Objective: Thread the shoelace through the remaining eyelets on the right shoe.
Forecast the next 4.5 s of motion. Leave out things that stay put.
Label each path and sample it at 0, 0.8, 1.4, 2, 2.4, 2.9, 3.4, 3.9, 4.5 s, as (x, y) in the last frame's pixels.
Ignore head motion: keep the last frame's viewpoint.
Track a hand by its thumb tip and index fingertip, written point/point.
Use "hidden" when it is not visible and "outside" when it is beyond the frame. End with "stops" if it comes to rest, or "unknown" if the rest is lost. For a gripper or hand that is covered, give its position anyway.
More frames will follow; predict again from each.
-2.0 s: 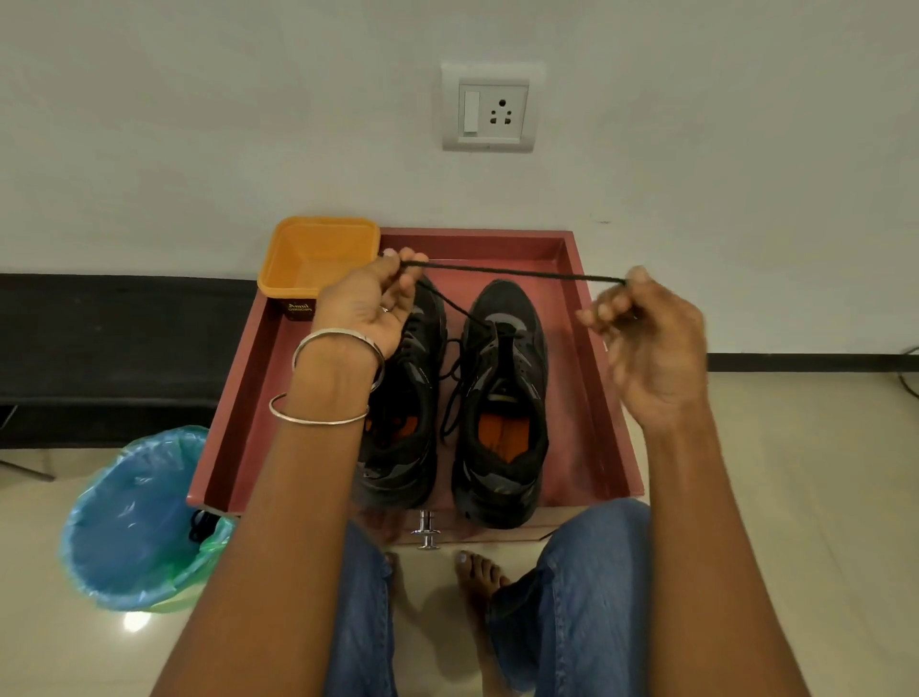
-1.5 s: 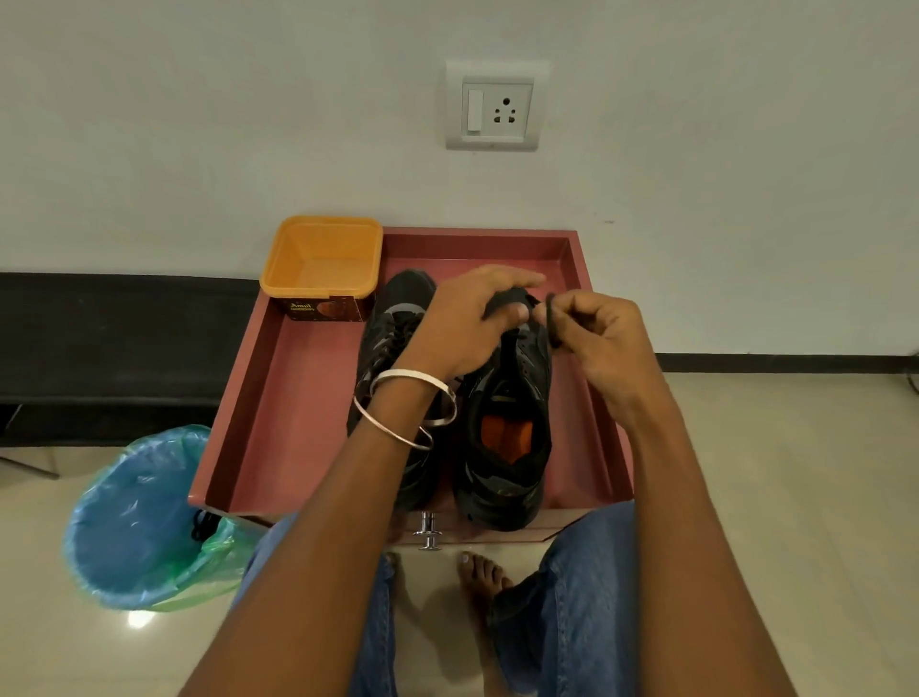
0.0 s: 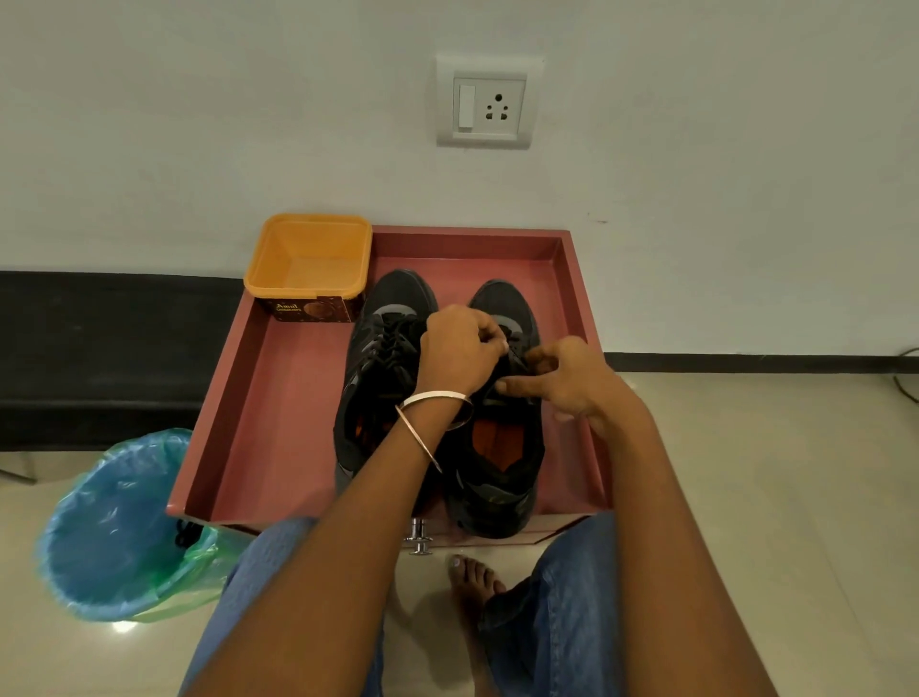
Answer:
black shoelace: (514, 349) (518, 356) (515, 345) (516, 344) (560, 317) (521, 342) (588, 318) (547, 300) (568, 315)
left hand: (500, 339)/(501, 342) (489, 336)/(493, 350) (499, 345)/(503, 346) (508, 349)/(505, 342) (507, 385)/(469, 357) (479, 382)/(465, 360) (481, 382)/(468, 349) (481, 384)/(465, 346) (469, 377)/(457, 350)
right hand: (494, 386)/(517, 371) (522, 377)/(516, 386) (525, 344)/(518, 337) (527, 335)/(529, 359) (643, 269)/(624, 269) (534, 348)/(533, 361) (668, 224)/(651, 237) (559, 291)/(551, 291) (611, 276)/(594, 290)

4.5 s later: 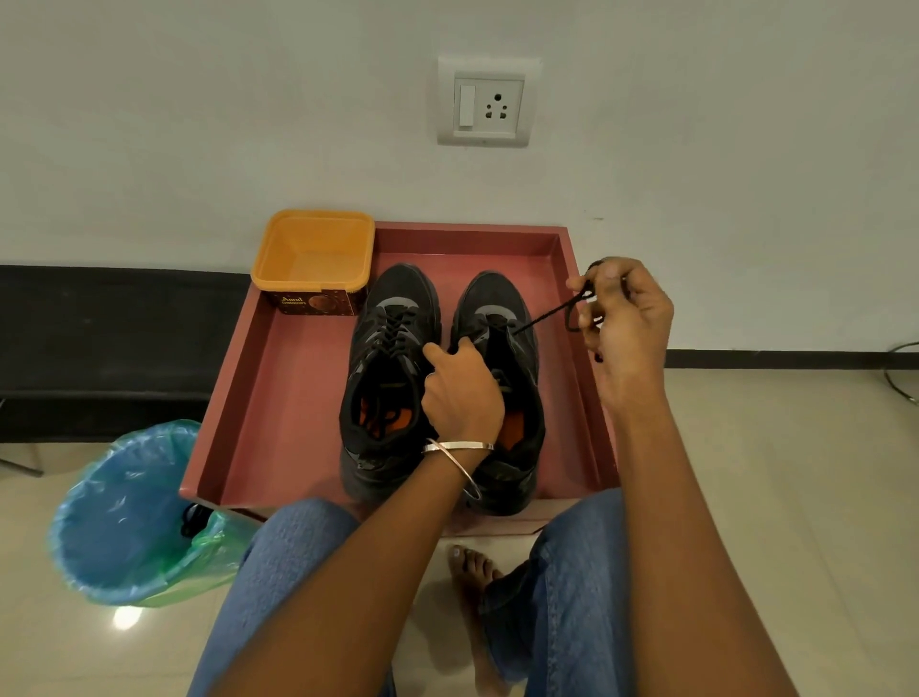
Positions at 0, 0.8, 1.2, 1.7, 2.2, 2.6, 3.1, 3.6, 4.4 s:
black shoelace: (564, 305) (553, 365) (500, 331) (491, 330) (492, 333) (488, 332) (490, 333) (465, 332) (490, 335)
left hand: (470, 366)/(458, 340) (503, 347)/(484, 330) (496, 344)/(482, 330) (484, 342)/(482, 341) (486, 334)/(489, 354) (475, 322)/(474, 327) (444, 307)/(450, 316) (418, 241)/(422, 242) (468, 331)/(452, 341)
right hand: (605, 268)/(589, 280) (554, 294)/(551, 306) (511, 319)/(507, 314) (507, 333)/(501, 347) (504, 342)/(494, 354) (496, 331)/(498, 358) (512, 409)/(531, 394) (515, 404)/(524, 401) (515, 403)/(521, 404)

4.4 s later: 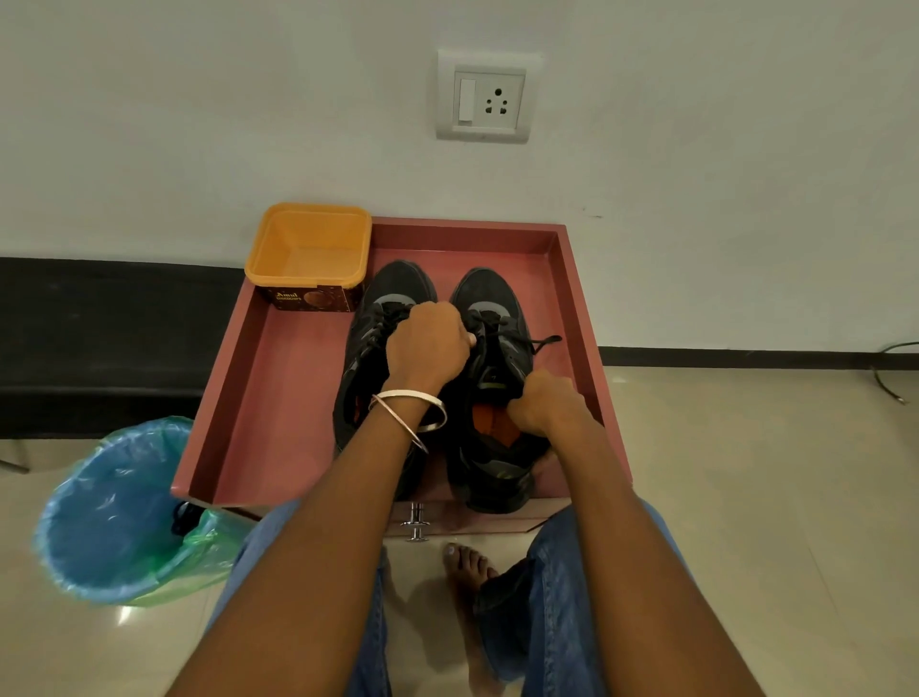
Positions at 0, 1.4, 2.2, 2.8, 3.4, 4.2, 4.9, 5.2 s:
black shoelace: (488, 333) (467, 313) (488, 325) (483, 324) (465, 267) (559, 265) (494, 269) (499, 318)
left hand: (466, 329)/(449, 339) (440, 292)/(438, 328) (459, 318)/(448, 339) (449, 311)/(450, 315) (455, 212)/(479, 211) (436, 282)/(445, 277) (445, 255)/(455, 269) (435, 281)/(428, 260)
right hand: (513, 402)/(519, 402) (513, 404)/(519, 407) (512, 406)/(519, 410) (516, 404)/(519, 408) (475, 333)/(500, 313) (631, 238)/(607, 259) (548, 283)/(533, 298) (531, 313)/(519, 314)

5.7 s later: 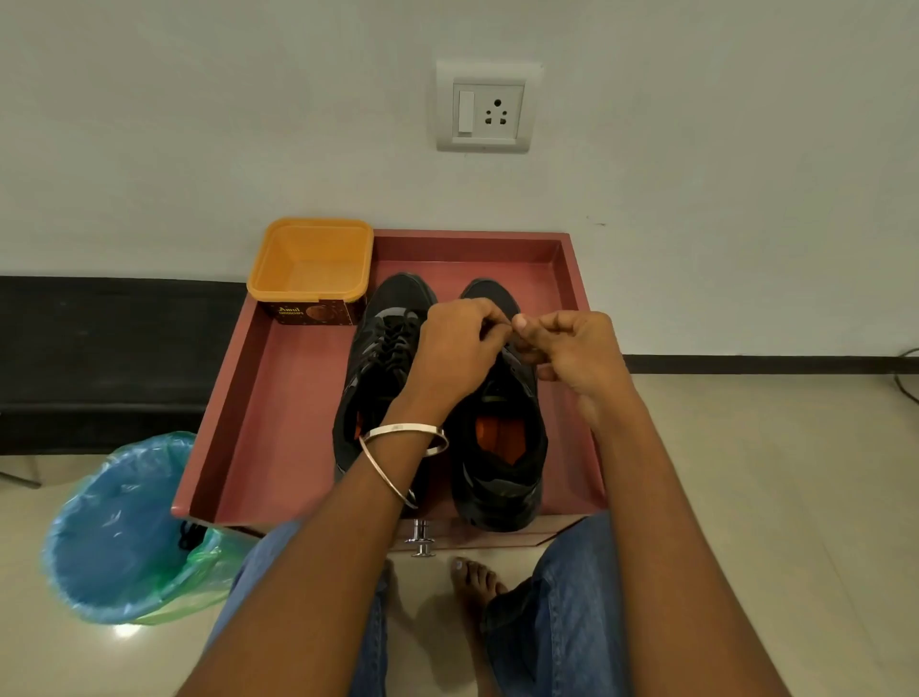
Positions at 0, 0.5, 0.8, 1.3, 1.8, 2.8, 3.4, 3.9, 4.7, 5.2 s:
black shoelace: (511, 328) (511, 347) (514, 351) (509, 343) (513, 345) (531, 337) (519, 340) (566, 325) (526, 359) (498, 350)
left hand: (508, 322)/(507, 326) (494, 348)/(493, 360) (496, 350)/(500, 367) (497, 343)/(503, 351) (508, 345)/(504, 340) (493, 382)/(458, 360) (490, 383)/(458, 358) (475, 382)/(457, 358) (502, 375)/(477, 345) (500, 369)/(477, 344)
right hand: (512, 318)/(514, 331) (517, 368)/(524, 381) (518, 370)/(527, 388) (525, 340)/(518, 360) (529, 334)/(523, 346) (541, 323)/(544, 348) (511, 342)/(533, 340) (603, 301)/(585, 319) (526, 343)/(517, 324) (505, 348)/(508, 352)

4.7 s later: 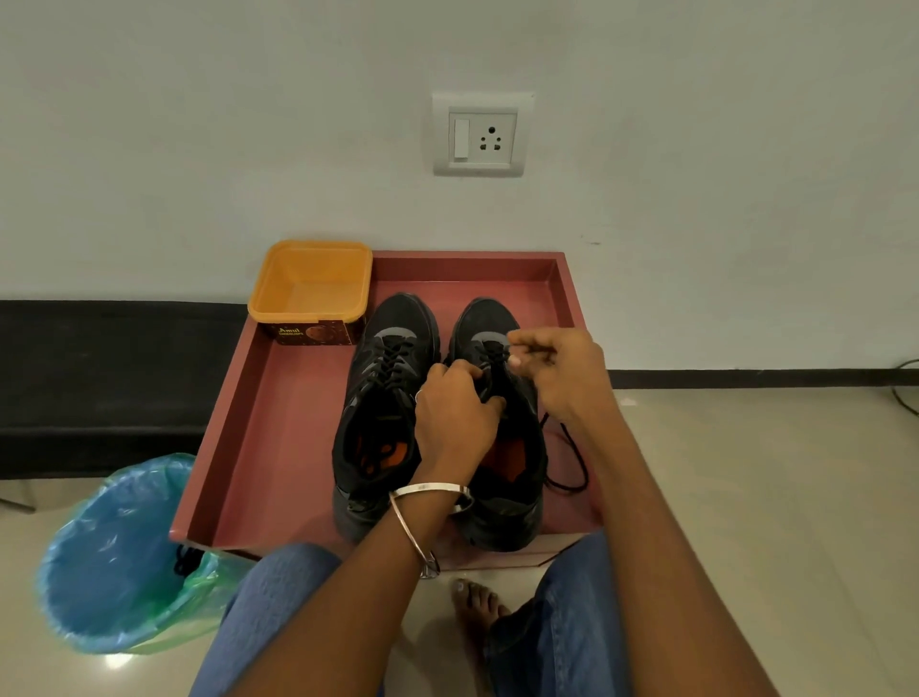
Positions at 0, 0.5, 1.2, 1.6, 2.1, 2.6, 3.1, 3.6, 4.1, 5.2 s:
black shoelace: (524, 377) (496, 368) (491, 367) (489, 368) (488, 371) (487, 368) (493, 373) (481, 364) (440, 363) (388, 281)
left hand: (500, 392)/(475, 363) (498, 386)/(475, 361) (492, 383)/(476, 360) (496, 395)/(477, 363) (478, 372)/(482, 367) (480, 366)/(479, 360) (468, 362)/(470, 370) (435, 352)/(433, 349) (388, 241)/(397, 240) (313, 235)/(338, 234)
right hand: (524, 361)/(515, 342) (502, 365)/(506, 370) (499, 365)/(500, 377) (497, 368)/(494, 377) (497, 370)/(489, 382) (495, 363)/(505, 392) (490, 382)/(490, 367) (508, 421)/(529, 416) (519, 436)/(525, 439) (520, 435)/(523, 438)

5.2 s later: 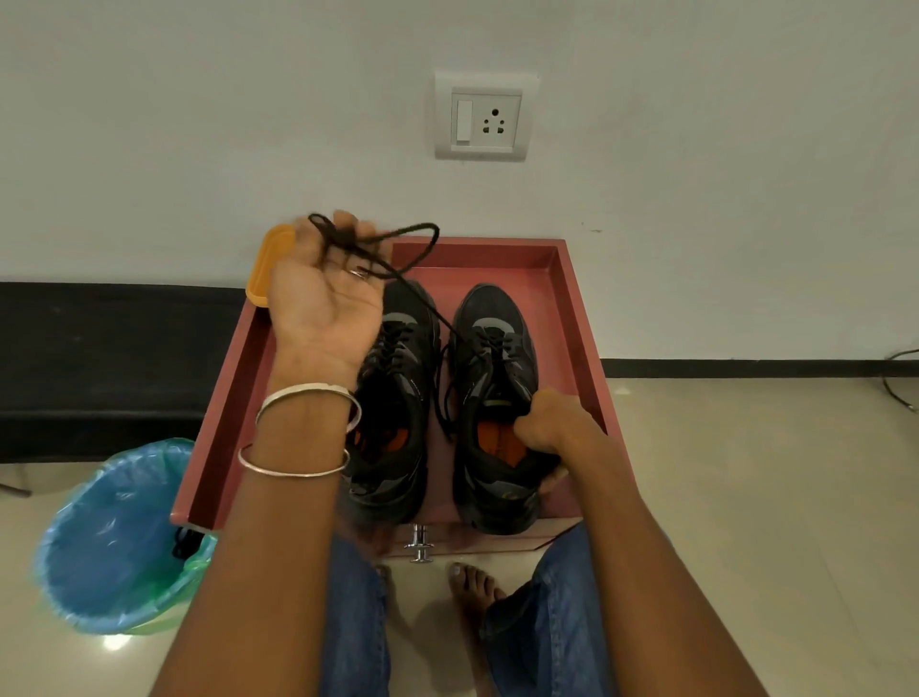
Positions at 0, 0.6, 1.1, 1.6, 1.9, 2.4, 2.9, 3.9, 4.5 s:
black shoelace: (391, 266) (489, 353) (478, 345) (487, 349) (471, 334) (485, 288) (529, 285) (502, 325) (513, 366)
left hand: (314, 218)/(341, 216) (479, 353)/(454, 374) (442, 335)/(451, 337) (463, 341)/(451, 365) (460, 302)/(455, 305) (482, 237)/(493, 230) (435, 276)/(435, 270) (490, 319)/(504, 283) (506, 355)/(505, 366)
right hand: (520, 422)/(523, 425) (520, 421)/(524, 425) (522, 421)/(529, 422) (520, 418)/(526, 422) (518, 421)/(528, 416) (475, 326)/(469, 334) (644, 291)/(637, 277) (502, 324)/(511, 319) (507, 388)/(517, 376)

